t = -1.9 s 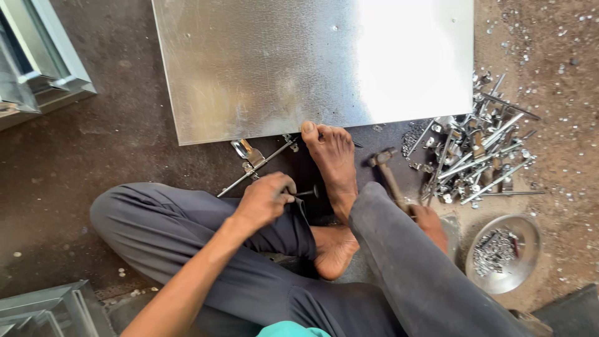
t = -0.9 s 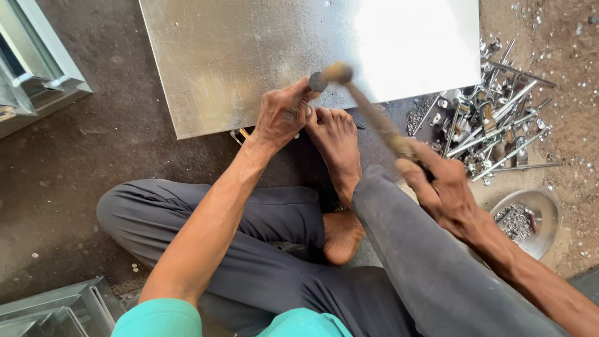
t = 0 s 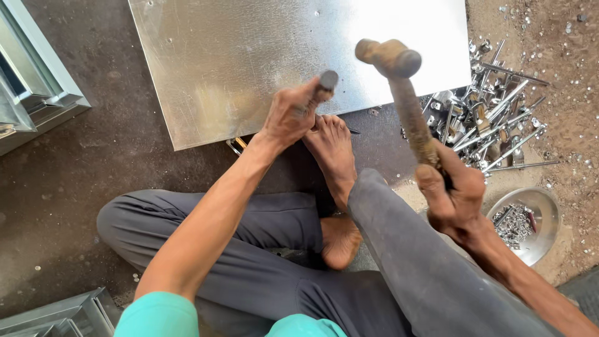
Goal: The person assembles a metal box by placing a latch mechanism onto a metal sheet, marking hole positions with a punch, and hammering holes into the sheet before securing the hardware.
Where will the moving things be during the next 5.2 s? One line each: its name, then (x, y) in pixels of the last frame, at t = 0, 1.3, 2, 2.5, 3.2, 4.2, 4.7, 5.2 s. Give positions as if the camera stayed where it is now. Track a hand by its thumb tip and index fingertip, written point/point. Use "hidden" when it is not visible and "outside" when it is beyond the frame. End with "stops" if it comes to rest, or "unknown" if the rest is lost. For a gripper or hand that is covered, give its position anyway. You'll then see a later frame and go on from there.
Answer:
shiny sheet-metal panel with folded rim: (304, 49) (304, 49) (304, 49) (304, 49) (293, 25) (283, 41) stops
wooden-handled ball-peen hammer: (412, 117) (468, 98) (435, 117) (519, 137) (465, 46) (337, 82) (480, 31) (349, 61)
round-headed steel punch: (322, 89) (341, 64) (340, 66) (346, 81) (182, 79) (255, 20) (284, 40) (284, 35)
left hand: (324, 91)/(325, 82) (344, 74)/(345, 58) (345, 73)/(348, 67) (345, 89)/(350, 75) (186, 78)/(192, 81) (262, 26)/(264, 21) (292, 46)/(289, 38) (293, 45)/(290, 30)
right hand: (421, 168)/(419, 160) (460, 160)/(451, 163) (433, 162)/(426, 153) (481, 166)/(458, 157) (436, 85)/(448, 95) (351, 126)/(357, 105) (408, 114)/(410, 90) (366, 115)/(370, 101)

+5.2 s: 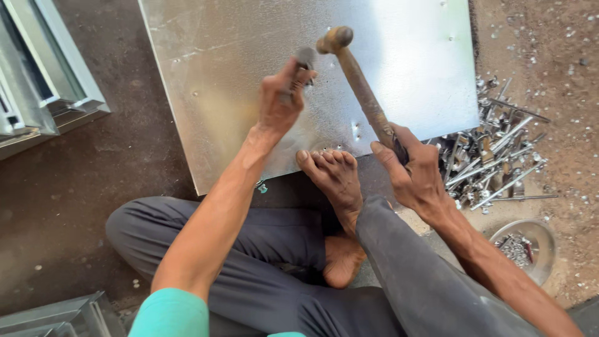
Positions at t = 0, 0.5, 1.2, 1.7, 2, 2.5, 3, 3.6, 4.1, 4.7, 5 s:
wooden-handled ball-peen hammer: (366, 96) (543, 103) (446, 83) (406, 191) (384, 192) (397, 201) stops
round-headed steel punch: (306, 67) (324, 68) (312, 74) (277, 118) (263, 209) (299, 217) stops
steel latch rod with hasp: (275, 180) (275, 180) (275, 180) (275, 180) (275, 180) (275, 180) (277, 174) (234, 180) stops
small steel latch bracket: hidden hidden hidden hidden hidden hidden (259, 192) (188, 208) (291, 176) (318, 132) (314, 139)
left hand: (312, 76)/(311, 62) (325, 75)/(325, 62) (314, 77)/(312, 72) (284, 123)/(285, 125) (281, 203)/(270, 188) (274, 185)/(247, 145) (264, 189)/(261, 174) (189, 204)/(183, 184) (287, 185)/(286, 174) (320, 150)/(320, 137) (319, 151)/(319, 141)
right hand: (379, 147)/(383, 134) (462, 151)/(467, 129) (420, 152)/(420, 139) (413, 221)/(419, 203) (399, 206)/(408, 190) (426, 145)/(426, 131) (420, 106)/(420, 101) (441, 111)/(443, 111) (431, 120)/(428, 116) (327, 151)/(329, 140) (331, 156)/(326, 145)

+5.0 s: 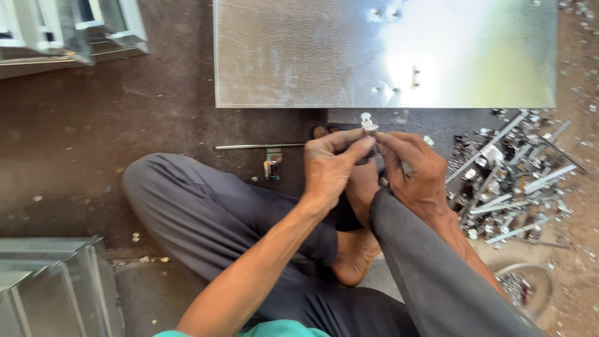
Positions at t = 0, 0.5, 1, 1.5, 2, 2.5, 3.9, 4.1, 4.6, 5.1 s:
shiny sheet-metal panel with folded rim: (386, 37) (386, 37) (386, 37) (386, 37) (386, 37) (386, 37) outside outside outside outside
small steel latch bracket: (369, 125) (384, 143) (382, 147) (380, 140) (377, 135) (389, 85) hidden hidden hidden hidden
rectangular steel block: (373, 116) (373, 116) (373, 116) (373, 116) (373, 116) (373, 116) (373, 116) (373, 116) (379, 88) (385, 64)
left hand: (370, 139)/(370, 129) (372, 153)/(378, 141) (370, 152)/(374, 141) (363, 147)/(364, 141) (365, 132)/(360, 120) (380, 75)/(379, 76) (477, 106)/(500, 150) (346, 57)/(342, 59) (389, 61)/(380, 85) (369, 5)/(360, 19)
right hand: (383, 147)/(382, 135) (389, 139)/(390, 128) (392, 143)/(394, 133) (398, 140)/(398, 133) (393, 139)/(392, 130) (405, 81)/(406, 77) outside outside/(496, 3) (429, 89)/(410, 69) (352, 77)/(391, 55)

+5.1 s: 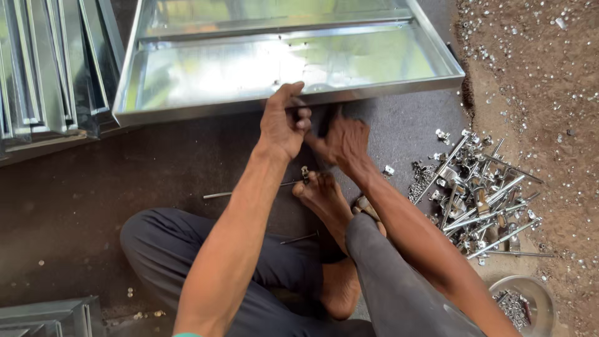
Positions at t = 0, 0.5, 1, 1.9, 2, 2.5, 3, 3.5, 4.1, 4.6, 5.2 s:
shiny sheet-metal panel with folded rim: (285, 47) (283, 84) (278, 89) (286, 101) (285, 99) (291, 100) (301, 88) (312, 83) (325, 93) (327, 98) (326, 88)
wooden-handled ball-peen hammer: (371, 213) (371, 213) (371, 213) (368, 178) (353, 175) (471, 227) (407, 95) (420, 94) (392, 157) (488, 217) (394, 192)
rectangular steel block: (323, 122) hidden hidden hidden hidden hidden hidden (336, 153) stops
left hand: (296, 86)/(294, 95) (313, 166)/(315, 166) (316, 169)/(316, 165) (312, 163)/(300, 145) (314, 163)/(300, 143) (317, 167)/(301, 144) (299, 147)/(302, 151) (331, 144)/(328, 148) (321, 152)/(306, 135) stops
right hand: (302, 135)/(333, 114) (386, 146)/(392, 144) (390, 153)/(394, 151) (385, 213)/(381, 212) (378, 210)/(379, 212) (337, 187)/(342, 169) (383, 156)/(401, 142) (389, 137)/(405, 138) (396, 201)/(388, 201) (384, 193)/(381, 205) (394, 223)/(393, 236)

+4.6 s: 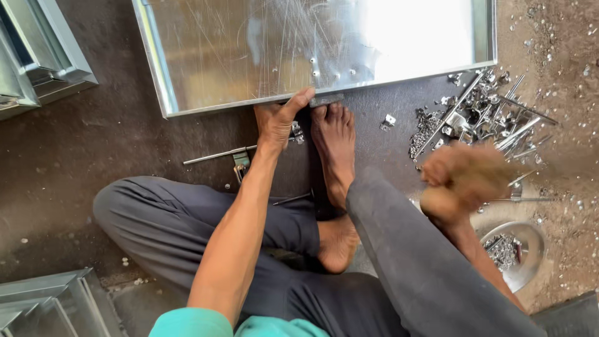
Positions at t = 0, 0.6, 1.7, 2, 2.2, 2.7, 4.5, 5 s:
shiny sheet-metal panel with folded rim: (318, 30) (316, 15) (304, 5) (304, 5) (304, 5) (304, 5) hidden outside
wooden-handled ball-peen hammer: (496, 173) (405, 146) (425, 120) stops
small steel latch bracket: (388, 122) hidden (381, 112) (381, 109) (389, 108) (386, 106) outside outside
left hand: (309, 100)/(295, 81) (309, 99)/(291, 83) (380, 121)/(380, 101) (383, 118)/(381, 105) (387, 114)/(384, 110) (381, 115)/(381, 113) unknown
right hand: (382, 146)/(378, 158) (390, 177)/(388, 191) (446, 113)/(442, 109) (441, 108)/(439, 103) (426, 111)/(425, 107) (387, 125)/(395, 114) outside outside

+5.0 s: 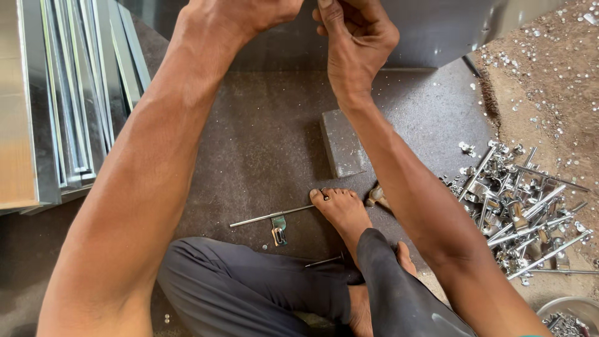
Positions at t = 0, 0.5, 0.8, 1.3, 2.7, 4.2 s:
shiny sheet-metal panel with folded rim: (309, 33) (301, 14) (315, 85) (325, 96) (306, 112) (329, 113)
wooden-handled ball-peen hammer: (380, 199) (380, 199) (380, 199) hidden (389, 206) (391, 174)
small steel latch bracket: (325, 3) (313, 16) hidden hidden hidden hidden
left hand: (273, 12)/(267, 12) (305, 28)/(299, 3) (301, 132)/(322, 110) (313, 169)/(312, 163) (330, 188)/(319, 171) (321, 189)/(313, 174)
right hand: outside (336, 33)/(343, 33) (357, 111)/(341, 116) (355, 162)/(354, 165) (408, 228)/(422, 214) (401, 213)/(404, 227)

